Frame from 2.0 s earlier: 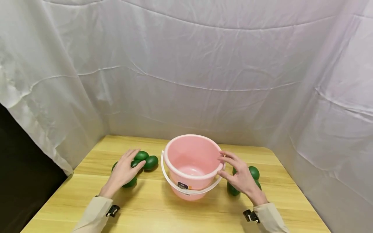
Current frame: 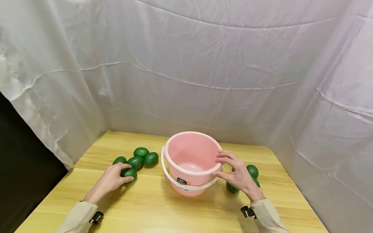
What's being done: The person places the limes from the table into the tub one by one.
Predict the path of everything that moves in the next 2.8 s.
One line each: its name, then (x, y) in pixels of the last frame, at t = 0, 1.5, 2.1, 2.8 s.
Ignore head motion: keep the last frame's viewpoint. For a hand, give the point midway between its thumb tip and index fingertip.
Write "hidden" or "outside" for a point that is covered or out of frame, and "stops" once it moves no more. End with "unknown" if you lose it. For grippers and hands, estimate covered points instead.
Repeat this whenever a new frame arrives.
green lime: (129, 174) (129, 161) (134, 154) (142, 149)
left hand: (134, 172) (138, 159) (144, 150) (153, 146)

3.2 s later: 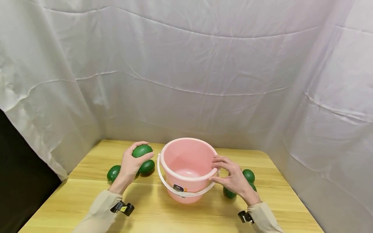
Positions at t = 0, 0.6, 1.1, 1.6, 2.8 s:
green lime: (142, 152) (150, 148) (156, 146) (162, 148) (170, 151)
left hand: (152, 148) (159, 147) (165, 145) (171, 146) (178, 149)

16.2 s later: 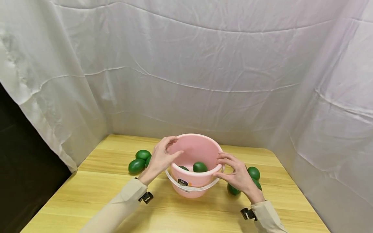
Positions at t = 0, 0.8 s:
left hand: (182, 145) (171, 142)

